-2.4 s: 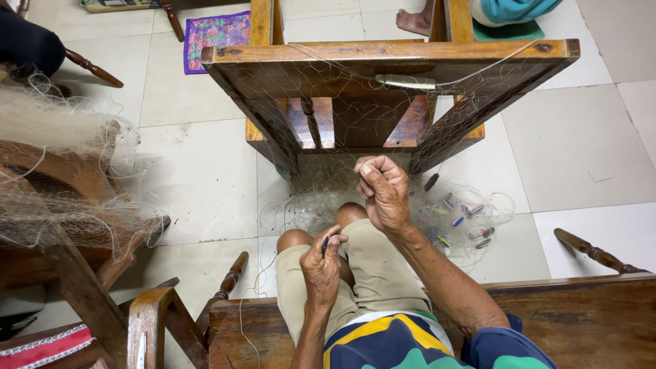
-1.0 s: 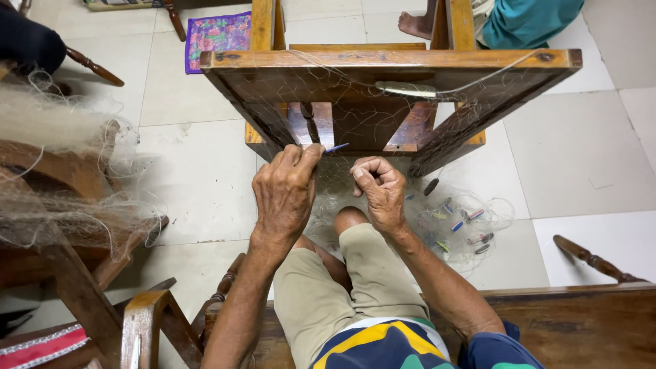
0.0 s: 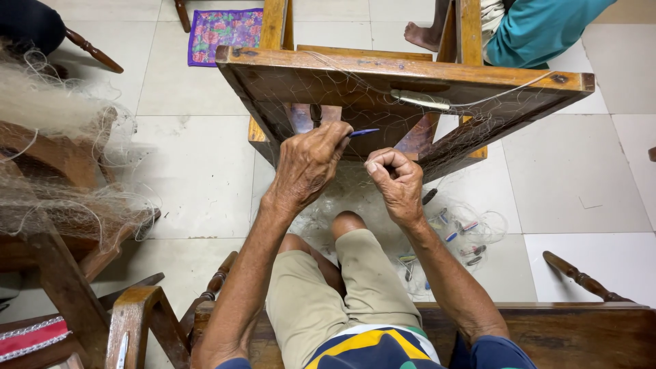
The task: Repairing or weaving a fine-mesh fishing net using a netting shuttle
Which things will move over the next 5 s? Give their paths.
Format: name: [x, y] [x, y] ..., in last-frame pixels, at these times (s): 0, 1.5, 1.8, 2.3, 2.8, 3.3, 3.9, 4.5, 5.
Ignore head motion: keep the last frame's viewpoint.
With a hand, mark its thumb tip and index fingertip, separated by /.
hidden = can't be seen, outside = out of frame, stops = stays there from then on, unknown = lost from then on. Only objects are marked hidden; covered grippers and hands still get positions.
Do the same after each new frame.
blue netting shuttle: [354, 134] [366, 127] [370, 131] [376, 135] [381, 139] [387, 139] [388, 151] [403, 158] [418, 175]
fine-mesh fishing net with floats: [364, 167] [372, 159] [372, 161] [374, 162] [378, 162] stops
left hand: [349, 138]/[349, 135] [356, 123]/[353, 129] [365, 116]/[367, 116] [370, 122]/[375, 122] [373, 123]/[379, 125] [378, 124]/[383, 121] [381, 134]/[381, 132] [399, 159]/[404, 143] [413, 163]/[418, 158]
right hand: [367, 163]/[368, 169] [374, 150]/[374, 157] [372, 155]/[370, 162] [375, 156]/[374, 164] [380, 155]/[378, 163] [381, 156]/[379, 161] [381, 156]/[381, 160] stops

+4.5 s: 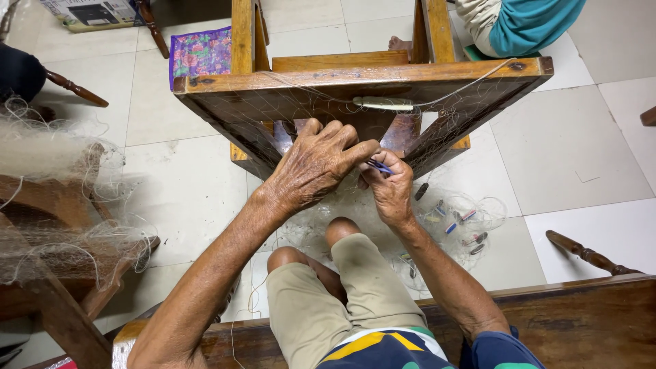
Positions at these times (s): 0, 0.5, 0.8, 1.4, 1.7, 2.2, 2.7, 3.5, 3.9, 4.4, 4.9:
blue netting shuttle: [373, 163] [389, 179] [404, 224] [429, 306] [428, 316] [435, 329] [426, 338] [423, 338] [419, 339] [360, 310] [319, 289]
fine-mesh fishing net with floats: [360, 167] [357, 167] [350, 170] [347, 176] [348, 178] [351, 185] [349, 185] [346, 185] [342, 180] stops
left hand: [369, 165]/[372, 148] [383, 168]/[388, 161] [397, 210]/[418, 206] [430, 281]/[446, 285] [436, 290]/[447, 296] [454, 317]/[457, 311] [435, 324]/[444, 314] [423, 325]/[439, 311] [421, 326]/[433, 312] [373, 309]/[383, 288] [325, 294]/[337, 274]
right hand: [359, 162]/[361, 167] [359, 162]/[361, 170] [353, 166]/[353, 173] [355, 169]/[355, 177] [355, 174]/[356, 180] [363, 185]/[363, 191] [358, 183]/[358, 187] [353, 183]/[361, 168] [345, 175]/[345, 172] [345, 177]/[346, 181] [354, 178]/[344, 177]

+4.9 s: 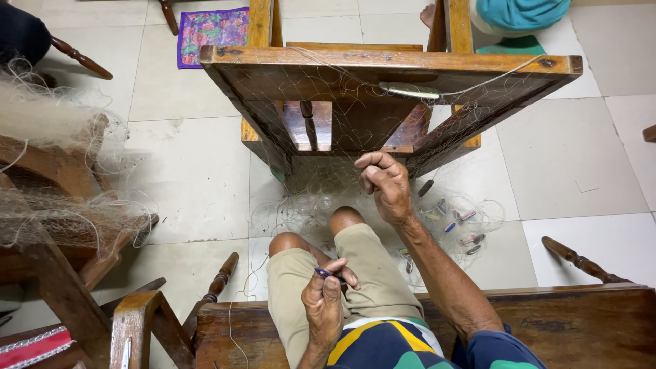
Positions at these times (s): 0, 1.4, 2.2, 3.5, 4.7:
blue netting shuttle: [326, 274] [346, 156] [365, 165] [391, 77] [402, 318]
left hand: [332, 279]/[345, 261] [330, 159]/[334, 158] [358, 163]/[355, 156] [382, 87]/[400, 81] [393, 297]/[397, 300]
right hand: [368, 167]/[358, 165] [371, 160]/[362, 163] [366, 161]/[360, 166] [392, 163]/[360, 166] [354, 179]/[350, 168]

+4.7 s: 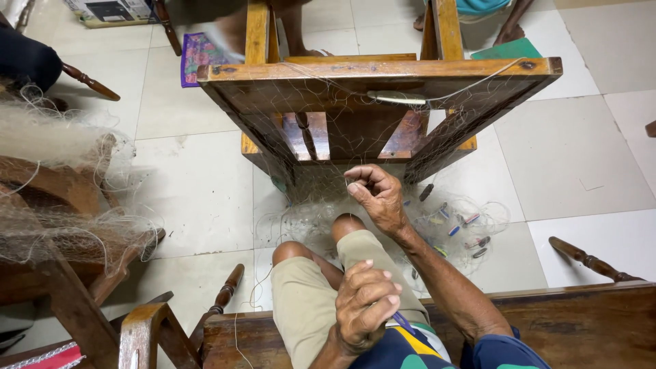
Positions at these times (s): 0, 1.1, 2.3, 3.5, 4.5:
blue netting shuttle: [400, 320] [432, 294] [502, 292] [562, 278] [601, 268]
fine-mesh fishing net with floats: [348, 179] [338, 183] [359, 174] stops
left hand: [390, 299]/[394, 301] [431, 294]/[437, 285] [352, 160]/[357, 147] [359, 167]/[362, 170] [354, 166]/[358, 168]
right hand: [351, 185]/[347, 174] [446, 337]/[436, 266] [481, 279]/[465, 275] [542, 265]/[523, 264] [603, 257]/[572, 264]

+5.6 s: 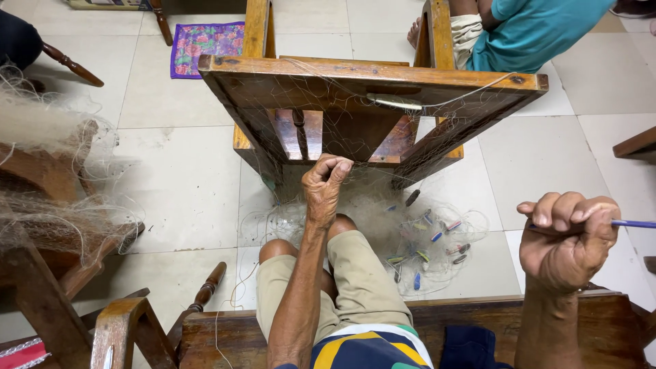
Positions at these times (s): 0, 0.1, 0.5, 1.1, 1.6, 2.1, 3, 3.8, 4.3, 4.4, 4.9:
blue netting shuttle: [613, 222] [619, 225] [623, 230] [586, 226] [536, 212] [472, 237] [370, 277] [337, 150] [358, 157] [357, 161] [347, 157]
fine-mesh fishing net with floats: [352, 168] [353, 168] [353, 166] [354, 166] [351, 177] [351, 177] [351, 177] [368, 176] [372, 172] stops
left hand: [347, 162]/[350, 166] [349, 162]/[351, 166] [349, 161]/[350, 168] [350, 161]/[354, 164] [342, 182]/[335, 163] [375, 250]/[372, 227] [371, 267]/[388, 274] [322, 153]/[325, 151] [346, 151]/[346, 154] [346, 157]/[342, 156] [336, 157]/[338, 150]
right hand: [603, 208]/[577, 222] [608, 213]/[583, 225] [605, 217]/[582, 229] [568, 211]/[552, 223] [525, 219]/[521, 212] [424, 253]/[412, 245] [368, 178]/[368, 163] [373, 166]/[369, 164] [380, 167]/[374, 164] stops

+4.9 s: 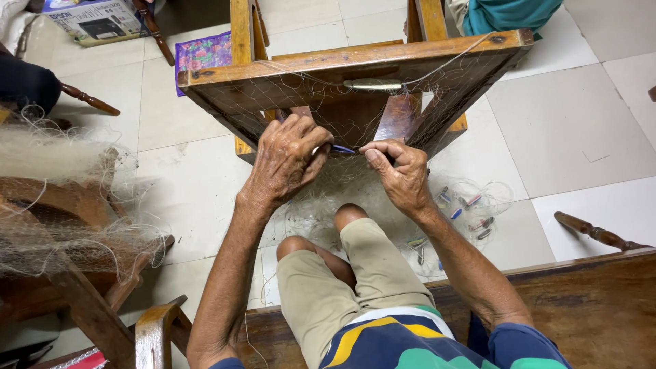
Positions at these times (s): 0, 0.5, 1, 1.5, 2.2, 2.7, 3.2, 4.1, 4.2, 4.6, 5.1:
blue netting shuttle: [336, 148] [358, 154] [362, 153] [421, 172] [476, 183] [435, 171] [453, 168] [473, 202] [475, 202] [482, 208] [491, 207]
fine-mesh fishing net with floats: [360, 157] [356, 161] [357, 162] [351, 164] [349, 163] [347, 161] [343, 165] [356, 163] [355, 163] [356, 163] [350, 158]
left hand: [325, 149]/[326, 142] [339, 152]/[349, 146] [343, 154]/[352, 147] [336, 153]/[335, 134] [335, 133]/[323, 117] [343, 147]/[347, 142] [338, 160]/[341, 155] [352, 157]/[352, 161] [351, 156]/[351, 161] [351, 154]/[352, 162] [340, 146]/[344, 145]
right hand: [369, 149]/[363, 149] [361, 155]/[358, 151] [369, 153]/[378, 147] [440, 183]/[432, 167] [489, 178]/[471, 175] [410, 178]/[412, 153] [439, 169]/[435, 170] [457, 196]/[454, 203] [458, 196]/[455, 203] [467, 194]/[465, 202] [469, 194]/[468, 191]

